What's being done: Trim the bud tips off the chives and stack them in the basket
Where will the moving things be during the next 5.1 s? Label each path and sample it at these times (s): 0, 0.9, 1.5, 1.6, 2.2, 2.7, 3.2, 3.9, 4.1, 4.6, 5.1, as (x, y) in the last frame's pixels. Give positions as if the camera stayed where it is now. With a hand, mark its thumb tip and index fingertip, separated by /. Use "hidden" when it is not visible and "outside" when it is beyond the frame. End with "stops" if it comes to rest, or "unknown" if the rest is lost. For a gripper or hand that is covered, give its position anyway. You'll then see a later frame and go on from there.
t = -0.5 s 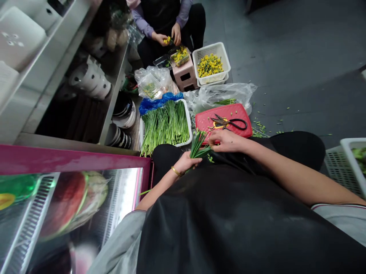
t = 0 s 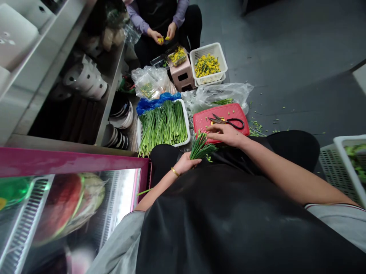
trimmed bunch of green chives: (196, 151) (196, 152) (196, 153) (198, 155) (196, 153) (196, 154) (199, 155) (201, 157) (202, 157) (201, 157) hidden
left hand: (204, 161)/(196, 161) (204, 160)/(196, 161) (204, 162)/(198, 163) (205, 165)/(202, 163) (202, 163)/(193, 166) (203, 165)/(195, 166) (203, 163)/(205, 159) (200, 163)/(204, 157) (201, 163)/(205, 159) (202, 165)/(204, 162) unknown

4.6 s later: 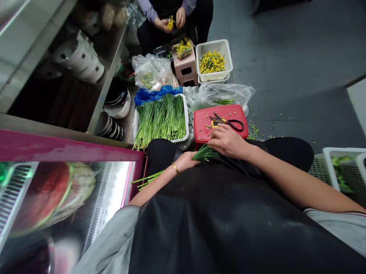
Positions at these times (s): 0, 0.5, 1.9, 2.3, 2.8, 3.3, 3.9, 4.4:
trimmed bunch of green chives: (198, 155) hidden hidden (190, 152) (194, 155) (193, 155) (175, 143) (173, 92)
right hand: (210, 144)/(209, 146) (208, 138)/(210, 144) (206, 139)/(208, 140) (219, 136)/(218, 133) (212, 115)/(207, 120) (210, 143)/(207, 143) (224, 97)/(218, 97) (188, 124)/(179, 105)

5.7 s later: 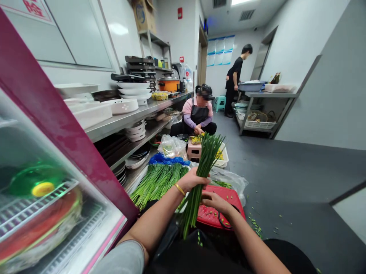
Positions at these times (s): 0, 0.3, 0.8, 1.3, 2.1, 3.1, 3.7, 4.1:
trimmed bunch of green chives: (200, 181) (200, 180) (175, 160) (207, 175) (213, 188) (198, 169) (181, 183) (182, 185)
left hand: (213, 182)/(209, 176) (214, 184)/(208, 180) (182, 160)/(179, 159) (215, 183)/(210, 179) (226, 196)/(221, 192) (205, 171)/(202, 172) (186, 180)/(182, 177) (187, 180)/(180, 177)
right hand: (203, 199)/(197, 197) (211, 187)/(206, 181) (217, 192)/(215, 191) (221, 161)/(224, 156) (236, 167)/(235, 169) (241, 189)/(244, 178) (235, 196)/(239, 196) (227, 196)/(226, 197)

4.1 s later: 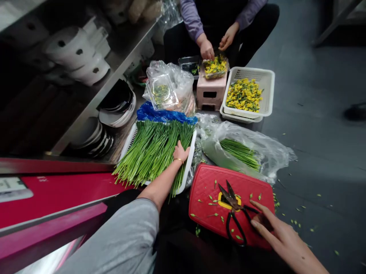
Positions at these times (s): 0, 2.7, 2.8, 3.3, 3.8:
bunch of chives with buds: hidden (226, 153) (226, 153) (233, 151) (247, 154)
translucent plastic bag of chives: (243, 152) (243, 131) (245, 130) (247, 126) (238, 135)
left hand: (189, 148)/(179, 141) (213, 122)/(213, 120) (213, 122)/(213, 120) (214, 120)/(216, 118) (242, 157)/(239, 152)
right hand: (253, 217)/(248, 201) (235, 160)/(235, 153) (235, 161)/(235, 153) (233, 156)/(234, 152) (231, 158)/(232, 148)

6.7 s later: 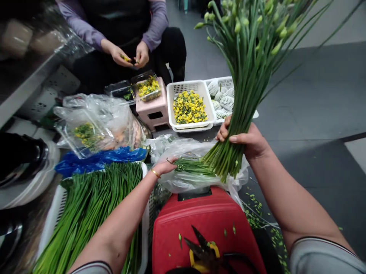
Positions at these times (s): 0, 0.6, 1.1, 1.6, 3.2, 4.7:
bunch of chives with buds: (247, 95) hidden outside hidden outside outside
translucent plastic bag of chives: (197, 164) (221, 201) stops

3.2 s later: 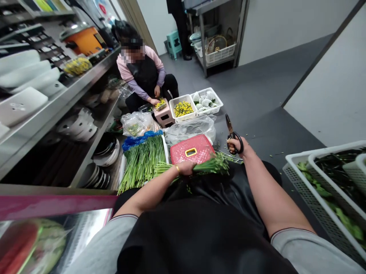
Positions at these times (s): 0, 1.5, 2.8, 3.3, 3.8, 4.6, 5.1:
bunch of chives with buds: (197, 167) (178, 145) (164, 151) (171, 146) (161, 149) (169, 148) (164, 140)
black-handled scissors: (232, 135) (190, 147) stops
left hand: (192, 173)/(198, 168) (179, 157)/(177, 150) (167, 149)/(172, 144) (181, 155)/(179, 150) (174, 156)/(172, 155) (179, 156)/(177, 153) (173, 151)/(171, 149)
right hand: (225, 142)/(231, 141) (172, 161)/(172, 158) (168, 168)/(169, 165) unknown

